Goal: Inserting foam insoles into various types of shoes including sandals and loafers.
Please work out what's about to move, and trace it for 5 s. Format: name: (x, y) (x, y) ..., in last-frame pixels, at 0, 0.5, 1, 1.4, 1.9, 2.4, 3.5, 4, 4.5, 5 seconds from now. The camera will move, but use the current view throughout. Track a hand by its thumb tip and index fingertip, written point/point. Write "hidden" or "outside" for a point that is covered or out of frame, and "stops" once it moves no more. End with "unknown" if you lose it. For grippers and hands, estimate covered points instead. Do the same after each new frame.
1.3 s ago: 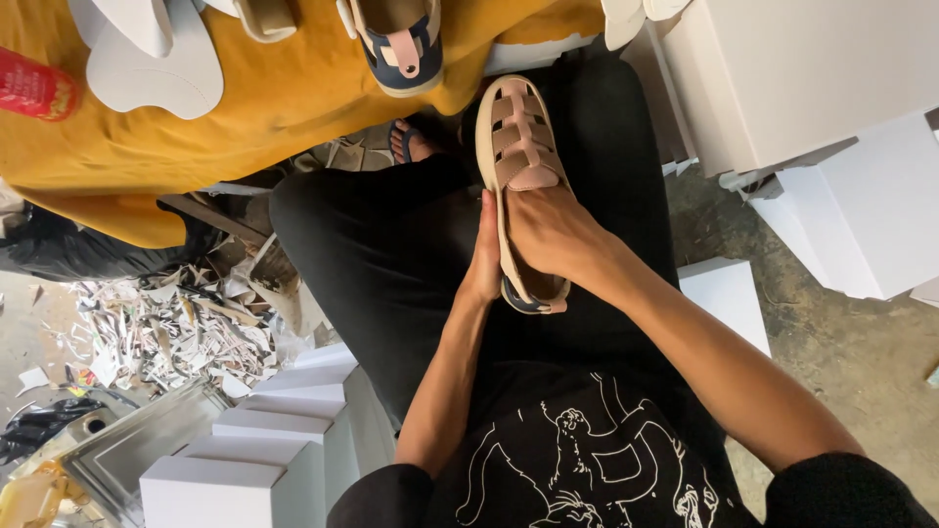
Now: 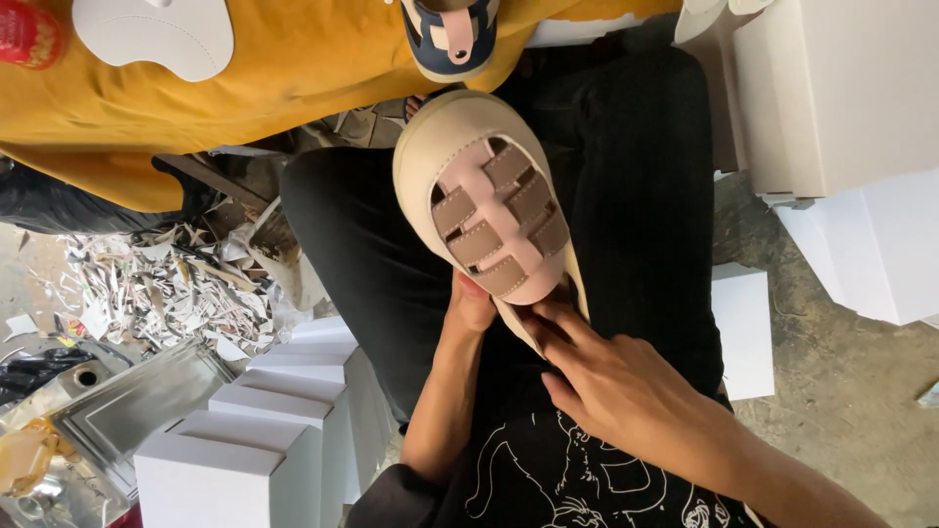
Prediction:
pink and brown woven sandal: (506, 249) (542, 205) (516, 209) (538, 233) (512, 231) (512, 215) (546, 260) (578, 278) (601, 292) (506, 224)
left hand: (466, 255)/(534, 204) (482, 218)/(541, 184) (457, 207)/(514, 173) (465, 227)/(535, 196) (456, 232)/(515, 189) (466, 220)/(521, 178) (471, 246)/(566, 215) (465, 267)/(587, 227) (453, 264)/(592, 210) (433, 239)/(615, 265)
right hand: (543, 380)/(526, 321) (541, 273)/(531, 246) (616, 237)/(575, 243) (574, 263)/(564, 204) (553, 222)/(538, 213) (531, 203)/(536, 199) (782, 254)/(701, 182) (699, 279)/(643, 237) (672, 284)/(639, 240) (561, 374)/(516, 358)

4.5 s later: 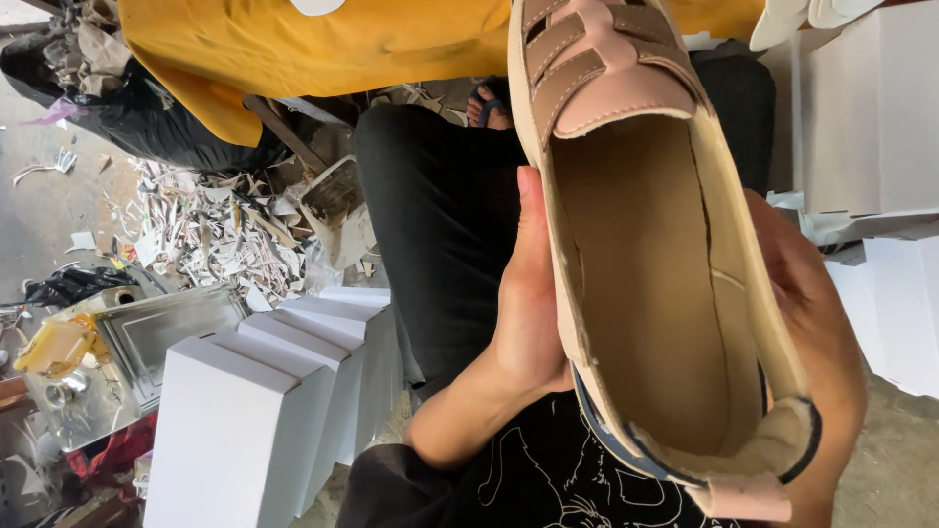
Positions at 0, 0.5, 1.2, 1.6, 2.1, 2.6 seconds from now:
pink and brown woven sandal: (653, 235) (581, 147) (576, 144) (564, 176) (601, 182) (558, 195)
left hand: (525, 177)/(658, 155) (513, 151)/(674, 199) (539, 127)/(569, 138) (502, 195)/(563, 175) (543, 194)/(600, 176) (497, 203)/(562, 179)
right hand: (722, 239)/(695, 198) (608, 284)/(570, 261) (568, 207)/(547, 158) (582, 314)/(536, 253) (568, 204)/(581, 156) (617, 363)/(692, 218)

